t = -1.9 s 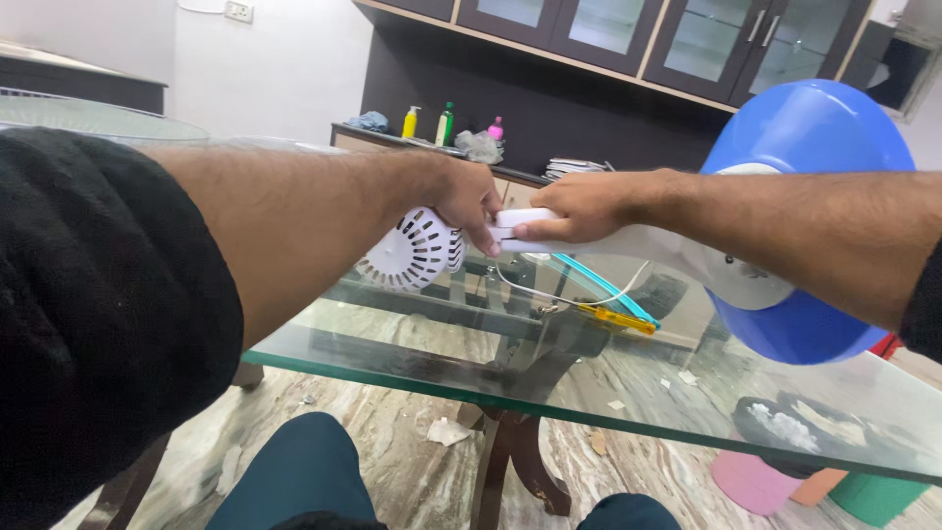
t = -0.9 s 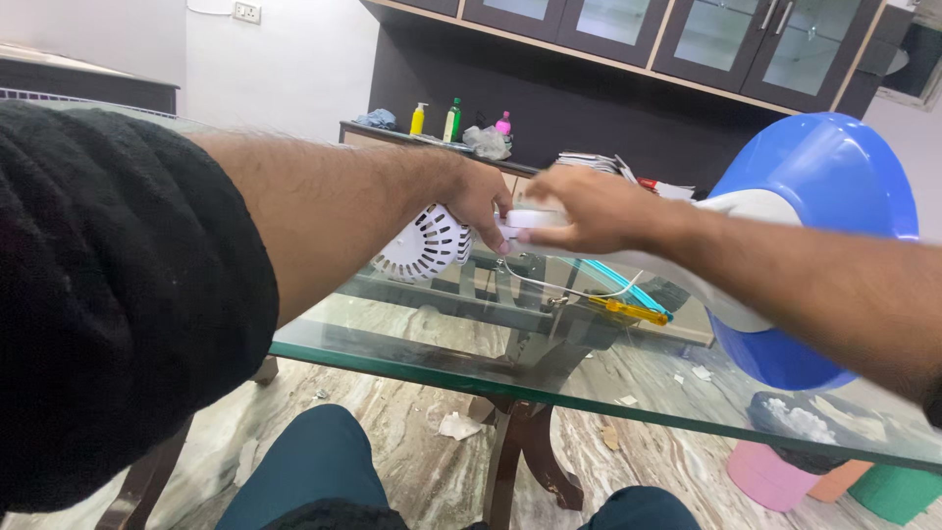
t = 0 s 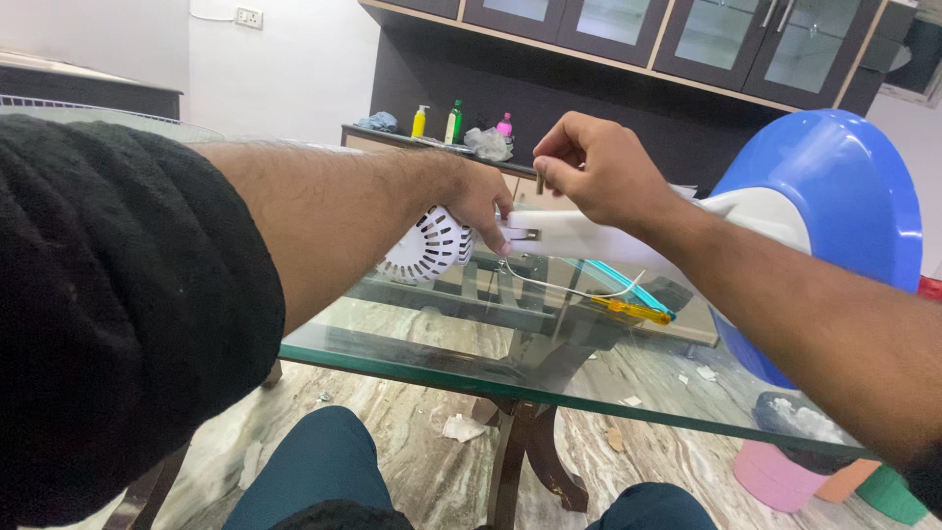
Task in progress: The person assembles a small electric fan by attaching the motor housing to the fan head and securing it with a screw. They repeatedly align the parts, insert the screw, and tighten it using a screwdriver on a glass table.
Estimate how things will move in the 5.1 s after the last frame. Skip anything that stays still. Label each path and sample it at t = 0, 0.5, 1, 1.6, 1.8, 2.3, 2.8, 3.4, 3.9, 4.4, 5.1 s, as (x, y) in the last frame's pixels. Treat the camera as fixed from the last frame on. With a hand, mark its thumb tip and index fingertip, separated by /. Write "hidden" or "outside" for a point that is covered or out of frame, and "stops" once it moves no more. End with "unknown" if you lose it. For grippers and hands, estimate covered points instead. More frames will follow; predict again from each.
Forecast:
white vented fan motor housing: (424, 243) (423, 243) (426, 240) (428, 245) (426, 242) (421, 240) (417, 242) (414, 204) (413, 200) (411, 195) (418, 214)
white fan stand with blue base: (732, 244) (730, 245) (735, 242) (743, 251) (734, 250) (742, 256) (747, 250) (729, 222) (730, 219) (734, 220) (710, 227)
metal screw: (540, 183) (521, 208) (523, 206) (528, 213) (528, 214) (529, 217) (523, 207) (553, 175) (578, 156) (580, 145) hidden
left hand: (503, 254)/(501, 230) (501, 259)/(504, 225) (504, 253)/(502, 224) (507, 260)/(508, 225) (501, 259)/(507, 228) (495, 267)/(500, 235) (502, 261)/(490, 229) (495, 243)/(483, 190) (492, 234)/(484, 181) (487, 229)/(485, 178) (493, 250)/(470, 217)
right hand: (540, 165)/(546, 162) (523, 197)/(532, 194) (524, 197)/(534, 195) (530, 205)/(539, 204) (530, 205)/(539, 202) (532, 211)/(532, 203) (531, 208)/(528, 202) (563, 179)/(562, 170) (603, 138)/(585, 148) (597, 146)/(587, 139) (520, 314)/(541, 317)

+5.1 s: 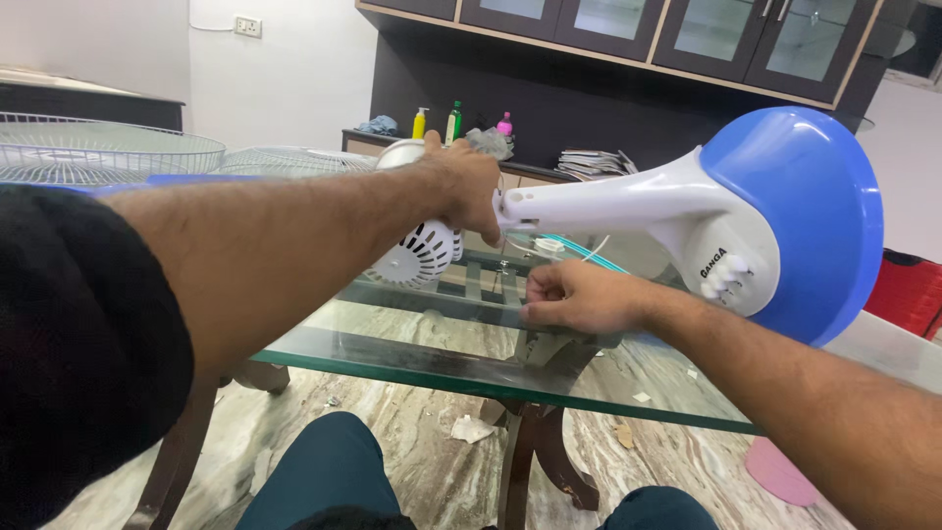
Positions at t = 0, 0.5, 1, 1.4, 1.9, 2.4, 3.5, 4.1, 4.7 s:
white vented fan motor housing: (415, 218) (411, 235) (410, 245) (423, 244) (416, 245) (417, 248) (416, 247) (414, 249) (406, 256)
white fan stand with blue base: (709, 224) (702, 231) (732, 253) (742, 249) (725, 249) (723, 248) (708, 244) (707, 243) (733, 176)
left hand: (491, 252)/(468, 220) (496, 257)/(477, 227) (496, 268)/(495, 229) (504, 261)/(493, 238) (498, 270)/(497, 243) (502, 271)/(498, 244) (502, 269)/(492, 241) (504, 265)/(490, 240) (504, 251)/(497, 233)
right hand: (519, 316)/(540, 318) (547, 232)/(546, 186) (542, 254)/(556, 237) (511, 231)/(519, 193) (499, 325)/(480, 307) (519, 301)/(518, 298) (547, 298)/(550, 296) (553, 280)/(558, 286) (668, 168)/(630, 178)

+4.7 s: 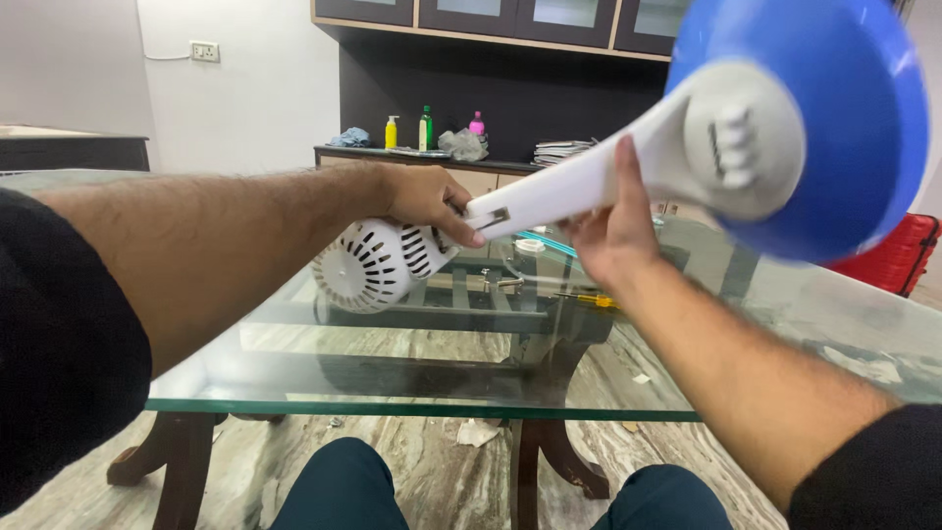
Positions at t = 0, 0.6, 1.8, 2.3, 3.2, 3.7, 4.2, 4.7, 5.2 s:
white vented fan motor housing: (380, 259) (437, 255) (430, 256) (424, 257) (407, 259) (396, 230) (388, 212) stops
white fan stand with blue base: (692, 144) (561, 9) outside outside (670, 158) (660, 199) (675, 192) stops
left hand: (477, 243)/(469, 226) (491, 205)/(488, 207) (492, 204)/(499, 194) (493, 209)/(497, 198) (484, 257)/(464, 234) (468, 255)/(454, 212) (459, 256)/(469, 186) (464, 251)/(470, 195) (464, 236)/(453, 189)
right hand: (628, 143)/(595, 157) outside outside/(547, 19) (560, 1)/(594, 35) (599, 149)/(557, 186) (600, 163)/(562, 213) (579, 177)/(566, 187) (585, 182)/(571, 195) (575, 168)/(565, 181)

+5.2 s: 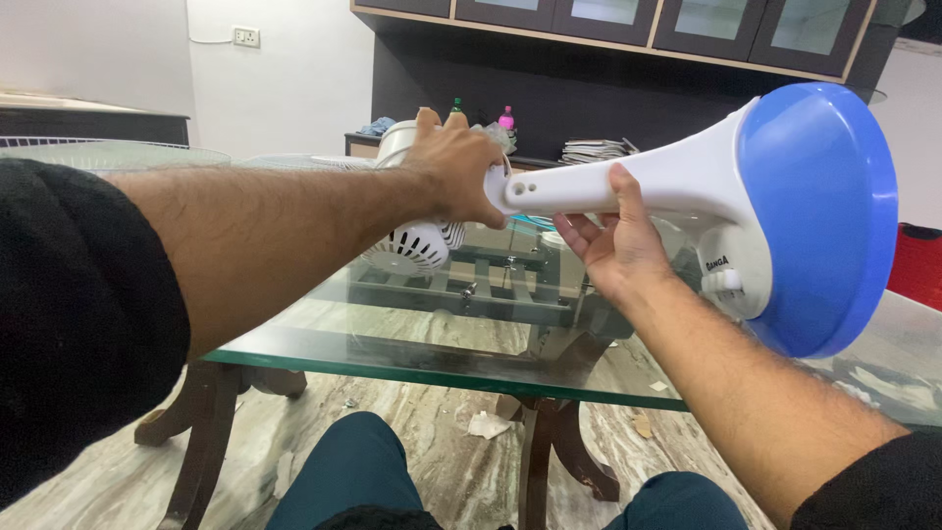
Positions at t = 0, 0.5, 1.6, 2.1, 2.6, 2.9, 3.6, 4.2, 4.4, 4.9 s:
white vented fan motor housing: (417, 203) (409, 209) (398, 238) (401, 237) (398, 237) (397, 236) (410, 241) stops
white fan stand with blue base: (709, 194) (702, 193) (703, 217) (709, 210) (716, 179) (724, 182) (723, 196) (725, 215) (715, 215) (708, 214)
left hand: (494, 234)/(485, 187) (490, 229)/(481, 185) (484, 255)/(477, 235) (490, 253)/(491, 220) (491, 239)/(490, 212) (493, 239)/(493, 216) (500, 249)/(504, 230) (501, 248)/(494, 227) (502, 252)/(502, 225) (493, 249)/(471, 227)
right hand: (612, 171)/(598, 184) (551, 225)/(547, 240) (517, 247)/(537, 221) (525, 238)/(545, 220) (529, 229)/(545, 201) (530, 224)/(550, 201) (548, 233)/(556, 210) (548, 238)/(564, 216) (552, 240)/(559, 212) (541, 237)/(559, 204)

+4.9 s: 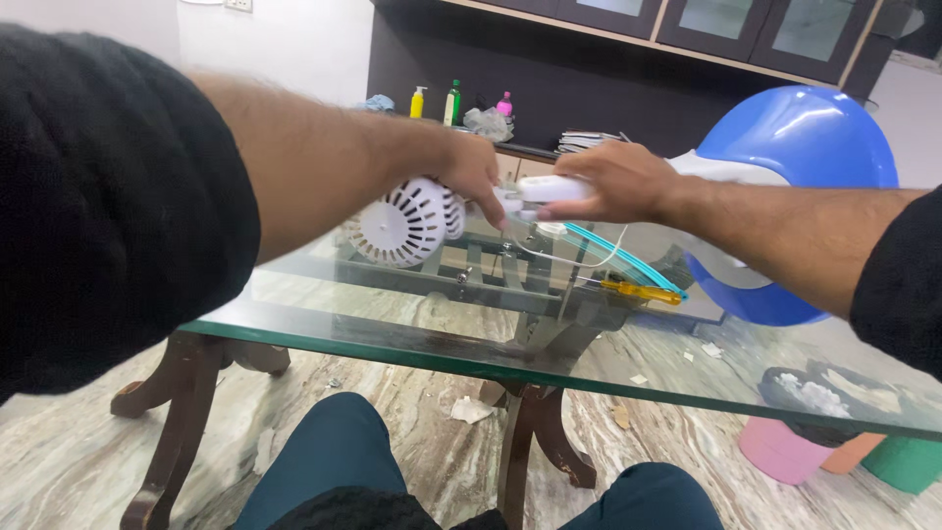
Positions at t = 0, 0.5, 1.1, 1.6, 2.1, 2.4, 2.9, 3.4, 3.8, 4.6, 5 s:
white vented fan motor housing: (406, 219) (409, 222) (406, 228) (396, 224) (403, 222) (407, 222) (405, 222) (401, 218) (397, 220) (394, 216) (386, 214)
white fan stand with blue base: (715, 208) (726, 214) (746, 221) (736, 215) (740, 216) (733, 215) (738, 213) (741, 221) (741, 223) (725, 205) (744, 208)
left hand: (497, 231)/(474, 209) (497, 234)/(467, 208) (509, 240)/(492, 221) (504, 234)/(512, 220) (502, 240)/(501, 225) (502, 249)/(496, 228) (502, 226)/(504, 214) (506, 233)/(501, 213) (497, 235)/(486, 215) (488, 228)/(499, 211) (484, 208)/(503, 197)
right hand: (545, 222)/(564, 190) (550, 223)/(569, 194) (546, 217)/(571, 214) (561, 225)/(572, 208) (558, 224)/(572, 209) (546, 229)/(563, 213) (552, 210)/(568, 206) (543, 216)/(562, 197) (533, 219)/(556, 203) stops

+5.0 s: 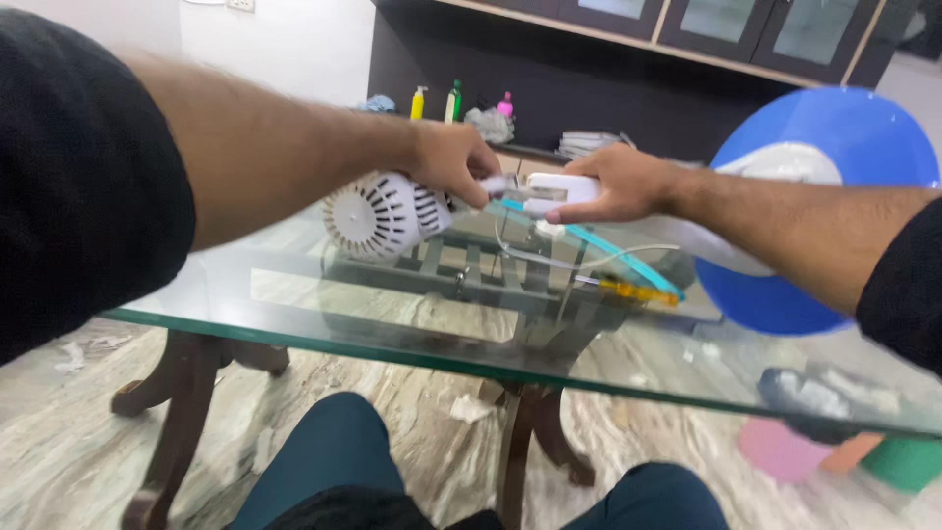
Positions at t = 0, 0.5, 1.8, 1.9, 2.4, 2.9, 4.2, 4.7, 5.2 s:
white vented fan motor housing: (384, 213) (392, 218) (401, 217) (400, 217) (398, 217) (400, 218) (399, 212) stops
white fan stand with blue base: (742, 208) (738, 210) (727, 220) (727, 220) (727, 220) (727, 220) (727, 248) (730, 244) (724, 238)
left hand: (483, 208)/(501, 196) (483, 214)/(489, 201) (495, 240)/(496, 213) (495, 237)/(493, 212) (493, 236)/(492, 211) (491, 236)/(491, 214) (461, 203)/(466, 173) (462, 196)/(463, 183) (459, 189)/(462, 183)
right hand: (553, 226)/(558, 206) (549, 212)/(565, 207) (519, 236)/(526, 212) (518, 233)/(526, 211) (516, 232)/(524, 215) (515, 227)/(525, 221) (539, 219)/(543, 216) (523, 243)/(525, 234) (513, 237)/(492, 230)

